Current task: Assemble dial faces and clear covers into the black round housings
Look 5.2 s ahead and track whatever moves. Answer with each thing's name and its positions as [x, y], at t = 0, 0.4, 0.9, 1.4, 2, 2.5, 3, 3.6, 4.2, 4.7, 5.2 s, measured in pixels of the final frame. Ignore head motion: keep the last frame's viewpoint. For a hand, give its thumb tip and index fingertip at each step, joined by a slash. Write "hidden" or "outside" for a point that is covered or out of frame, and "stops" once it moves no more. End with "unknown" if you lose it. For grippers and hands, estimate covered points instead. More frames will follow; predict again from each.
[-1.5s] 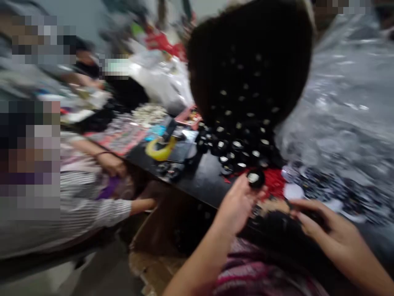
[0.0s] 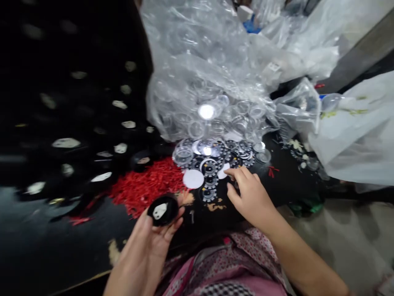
black round housing: [163, 210] [169, 207] [175, 203] [175, 195] [173, 195] [185, 197] [188, 205] [187, 222] [169, 207] [164, 206] [184, 220]
black printed dial face: hidden hidden hidden hidden [193, 198] [188, 197] [191, 208] [180, 207] [170, 205] [164, 205] [169, 203]
right hand: [231, 182]/[225, 171] [262, 169]/[254, 163] [232, 169]/[228, 159] [201, 172]/[196, 171] [195, 190]/[196, 191] [194, 188]/[197, 189] [194, 201]/[200, 196] [206, 196]/[200, 194] [190, 200]/[187, 202] [189, 204]/[194, 207] [210, 190]/[212, 195]

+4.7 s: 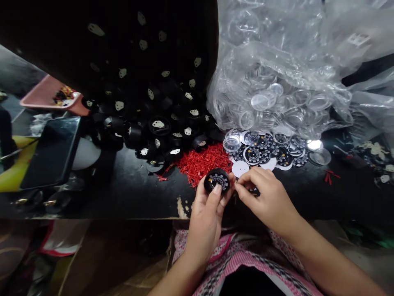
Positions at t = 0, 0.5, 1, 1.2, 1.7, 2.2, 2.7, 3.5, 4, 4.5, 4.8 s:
black round housing: [217, 182] [231, 198] [224, 181] [246, 210] [233, 182] [234, 184] [233, 191] [231, 179] stops
black printed dial face: [217, 181] [221, 180] [225, 180] [249, 215] [233, 182] [238, 187] hidden hidden [231, 178] [236, 178] [234, 177]
red pointer needle: hidden [258, 175] [237, 191] [239, 192] [245, 193] [240, 190] hidden hidden [229, 179] [236, 179] hidden
clear round cover: hidden hidden hidden hidden hidden hidden hidden hidden hidden [270, 155] [235, 176]
left hand: [219, 183]/[218, 175] [225, 202]/[230, 179] [228, 182]/[227, 171] [251, 218]/[248, 190] [236, 182]/[233, 174] [239, 191]/[236, 181] [236, 197]/[233, 185] [233, 183]/[232, 172] [225, 174]/[231, 169] [230, 175]/[239, 172] [226, 173]/[238, 172]
right hand: [237, 185]/[241, 189] [258, 178]/[260, 182] [246, 191]/[243, 196] unknown

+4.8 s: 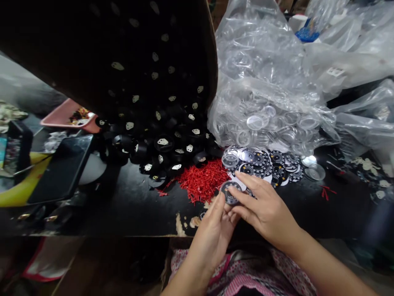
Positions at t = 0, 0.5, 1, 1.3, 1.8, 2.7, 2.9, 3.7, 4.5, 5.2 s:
black round housing: [231, 194] [240, 208] hidden hidden hidden hidden hidden hidden hidden hidden
clear round cover: [232, 192] [242, 209] hidden hidden hidden hidden hidden hidden hidden hidden
black round housing: hidden hidden hidden hidden [208, 211] [211, 199] [214, 197] [227, 218] [205, 203] [198, 196]
black printed dial face: hidden hidden hidden hidden hidden [235, 197] [237, 195] [230, 221] [205, 202] [198, 195]
left hand: [224, 189]/[235, 188] [247, 211]/[247, 191] [146, 229]/[140, 209] [153, 165]/[131, 155] [205, 214]/[208, 200] [199, 191]/[212, 185] [205, 192]/[212, 184] [234, 220]/[233, 204] [207, 202]/[210, 195] [206, 200]/[204, 188]
right hand: [237, 205]/[230, 190] [242, 181]/[245, 201] [208, 210]/[207, 220] [217, 211]/[213, 220] [217, 203]/[214, 201] [236, 193]/[239, 197] [239, 189]/[235, 184] [240, 215]/[231, 206] [226, 193]/[227, 197] [226, 203]/[227, 210]

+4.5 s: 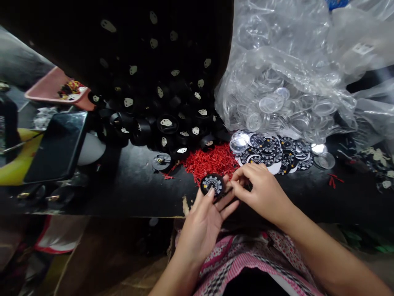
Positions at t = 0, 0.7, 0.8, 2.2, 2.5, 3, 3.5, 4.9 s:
black round housing: [212, 187] [206, 179] [228, 180] [231, 185] [227, 183] [228, 177] [235, 192] hidden
black printed dial face: [212, 186] [206, 178] [228, 180] hidden [230, 185] [228, 177] hidden hidden
red pointer needle: hidden [230, 186] [231, 185] hidden hidden [227, 177] hidden hidden
clear round cover: hidden hidden hidden hidden hidden [235, 168] [236, 193] hidden
black round housing: [162, 163] [162, 163] [162, 163] [162, 163] [162, 163] [162, 163] [162, 163] [216, 190]
left hand: [215, 186]/[218, 179] [215, 183]/[212, 171] [228, 183]/[225, 171] unknown
right hand: [233, 178]/[234, 181] [236, 187]/[237, 194] [237, 186]/[236, 193] [238, 184]/[237, 191] [234, 174]/[234, 177] [243, 161]/[235, 151] [237, 167]/[241, 186] [257, 170]/[254, 154]

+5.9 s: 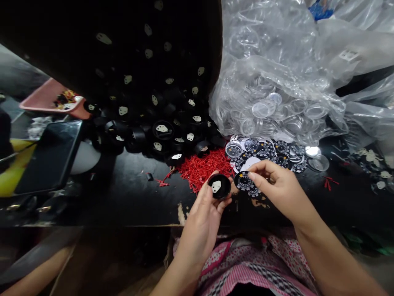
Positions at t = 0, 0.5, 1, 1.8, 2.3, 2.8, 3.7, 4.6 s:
black round housing: [219, 187] [229, 191] [234, 192] [232, 191] [234, 194] [230, 194] [225, 194] [230, 188]
black printed dial face: [244, 181] [233, 192] [237, 193] [248, 190] [236, 196] [305, 193] [352, 200] [352, 200]
black printed dial face: [253, 164] [253, 164] [253, 164] [253, 164] [253, 164] [253, 164] [259, 163] [233, 190]
left hand: [211, 181]/[218, 172] [228, 193]/[230, 178] [232, 193]/[234, 180] [228, 190]/[233, 182] [234, 196]/[236, 182] [230, 192]/[225, 182] [217, 190]/[223, 183] [226, 190]/[229, 177]
right hand: [248, 175]/[247, 175] [235, 184]/[238, 190] [236, 187]/[243, 190] [246, 182]/[254, 185] [238, 188]/[245, 192] [298, 186]/[294, 186] [262, 158]/[261, 161] [236, 183]/[234, 185]

